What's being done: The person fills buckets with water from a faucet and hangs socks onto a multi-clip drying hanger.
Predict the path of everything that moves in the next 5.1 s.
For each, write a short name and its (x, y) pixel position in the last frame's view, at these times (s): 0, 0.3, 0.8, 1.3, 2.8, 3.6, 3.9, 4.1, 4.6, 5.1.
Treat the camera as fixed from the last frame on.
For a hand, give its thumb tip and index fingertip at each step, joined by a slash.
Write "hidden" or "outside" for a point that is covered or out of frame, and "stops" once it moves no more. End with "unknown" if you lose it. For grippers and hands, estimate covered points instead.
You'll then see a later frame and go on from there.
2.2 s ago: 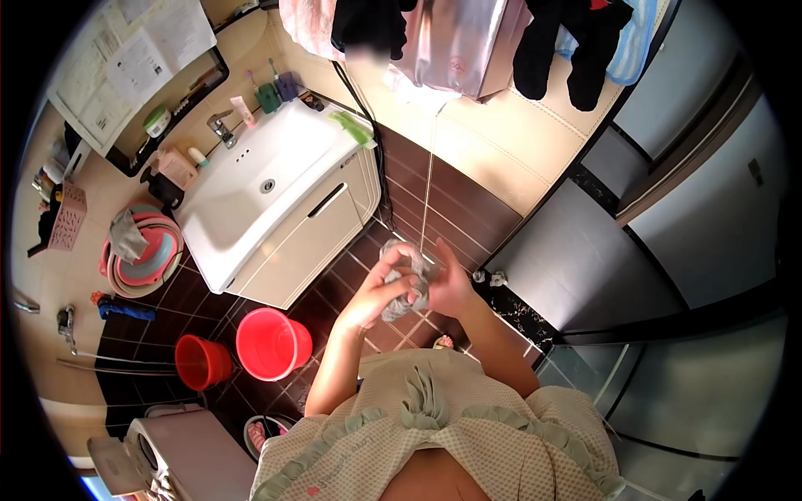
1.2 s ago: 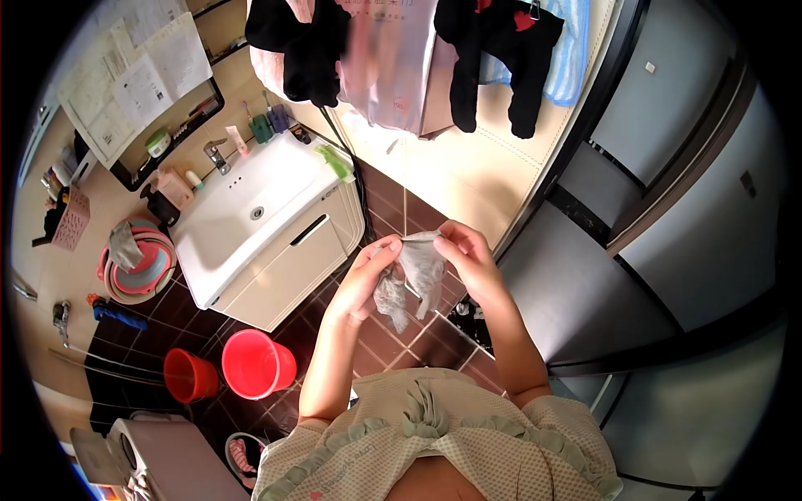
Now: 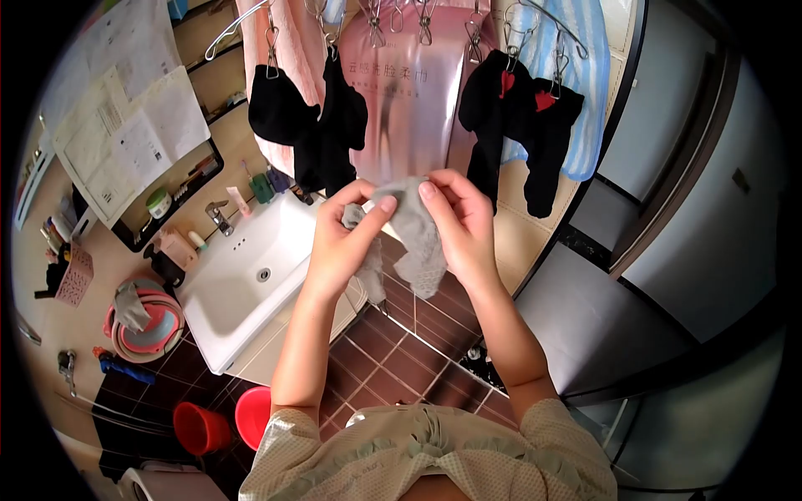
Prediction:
gray patterned sock: (417, 233) (438, 205) (437, 148) (419, 126) (427, 111) (432, 102) stops
gray patterned sock: (368, 261) (387, 229) (390, 180) (377, 159) (383, 150) (401, 203) (395, 229) (407, 238) (405, 285) (389, 290)
left hand: (390, 197)/(389, 209) (419, 162)/(418, 164) (398, 77)/(406, 84) (380, 56)/(385, 56) (381, 32)/(385, 35) (397, 186)/(378, 127) (391, 228)/(372, 169) (388, 237)/(380, 207) (367, 259)/(383, 244) (358, 270)/(362, 260)
right hand: (421, 186)/(417, 186) (428, 152)/(426, 149) (420, 8)/(433, 26) outside/(415, 12) outside/(414, 8) (398, 165)/(399, 114) (408, 220)/(395, 200) (414, 222)/(410, 204) (415, 277)/(411, 270) (410, 300)/(402, 274)

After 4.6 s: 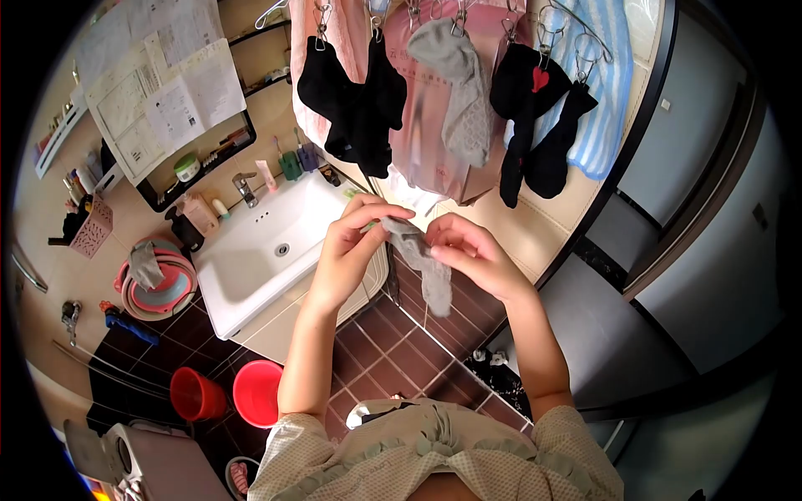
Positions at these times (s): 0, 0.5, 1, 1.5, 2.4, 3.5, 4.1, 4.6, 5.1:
gray patterned sock: (422, 257) (407, 262) (406, 270) (407, 283) (410, 282) (409, 291) (422, 301) (425, 279) (407, 290)
left hand: (389, 227)/(406, 214) (379, 239)/(384, 230) (398, 257)/(397, 251) (396, 269)/(402, 261) (392, 258)/(392, 261) (389, 264)/(406, 260) (388, 282)/(392, 261) (399, 288)/(405, 286) (405, 293)/(401, 281)
right hand: (433, 250)/(430, 244) (425, 274)/(421, 248) (422, 282)/(422, 242) (425, 287)/(425, 263) (428, 257)/(423, 251) (441, 246)/(420, 256) (427, 269)/(411, 269) (440, 258)/(432, 256) (439, 262)/(434, 266)

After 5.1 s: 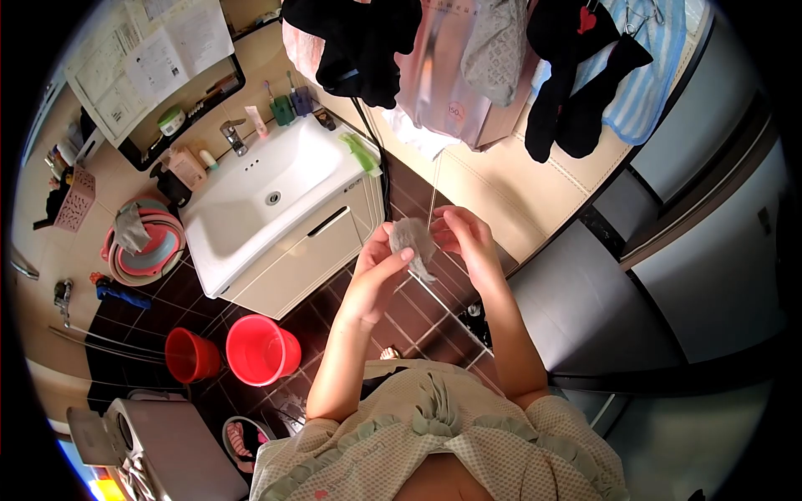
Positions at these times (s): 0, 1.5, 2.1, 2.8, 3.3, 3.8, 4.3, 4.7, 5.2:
gray patterned sock: (412, 245) (409, 248) (431, 253) (418, 262) (414, 248) (425, 199) (414, 113) (410, 57) (398, 26)
left hand: (409, 249)/(405, 235) (410, 273)/(396, 215) (414, 285)/(418, 224) (369, 218)/(405, 218) (415, 236)/(422, 200) (422, 180)/(427, 164) (420, 13)/(427, 18) outside outside
right hand: (447, 214)/(442, 218) (432, 237)/(430, 209) (449, 231)/(448, 196) (444, 268)/(430, 228) (430, 239)/(427, 215) (438, 167)/(443, 152) outside outside outside

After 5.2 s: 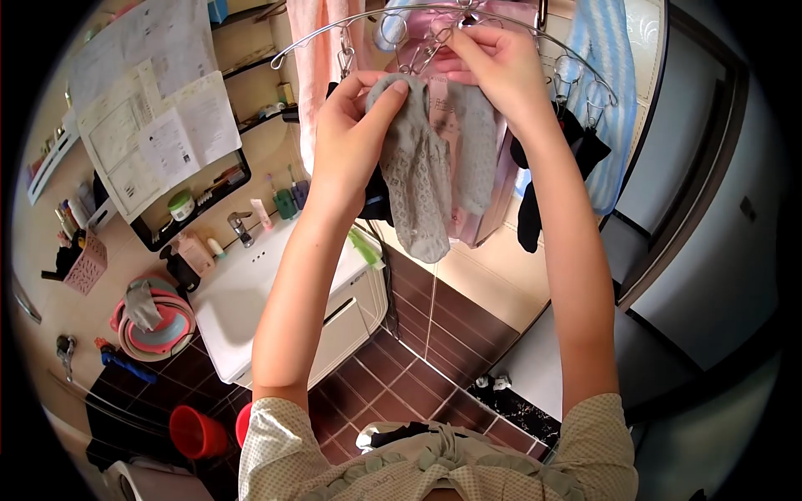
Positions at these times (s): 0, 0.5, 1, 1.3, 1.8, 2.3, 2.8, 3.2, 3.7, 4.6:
gray patterned sock: (415, 169) (423, 160) (420, 158) (421, 165) (423, 168) (427, 159) (445, 142) stops
left hand: (400, 84)/(399, 85) (420, 91)/(406, 84) (407, 78)/(401, 70) (409, 94)/(403, 86) (408, 84)/(405, 79) (413, 63)/(417, 64) (436, 127)/(400, 72) (402, 270)/(400, 253) (413, 343)/(414, 336) (322, 42)/(328, 33)
right hand: (446, 34)/(438, 41) (438, 46)/(445, 53) (444, 32)/(438, 32) (441, 31)/(432, 27) (446, 32)/(443, 23) (447, 39)/(445, 27) (473, 70)/(483, 38) (461, 258)/(452, 240) (451, 328)/(443, 319) (563, 48)/(558, 34)

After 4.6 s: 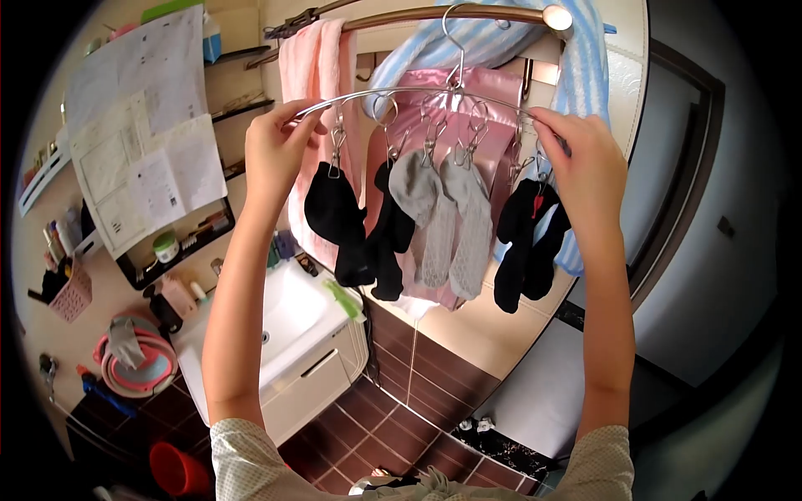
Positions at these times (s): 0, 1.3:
left hand: (314, 116)/(320, 104) (288, 335)/(275, 316)
right hand: (546, 131)/(543, 116) (339, 322)/(326, 315)

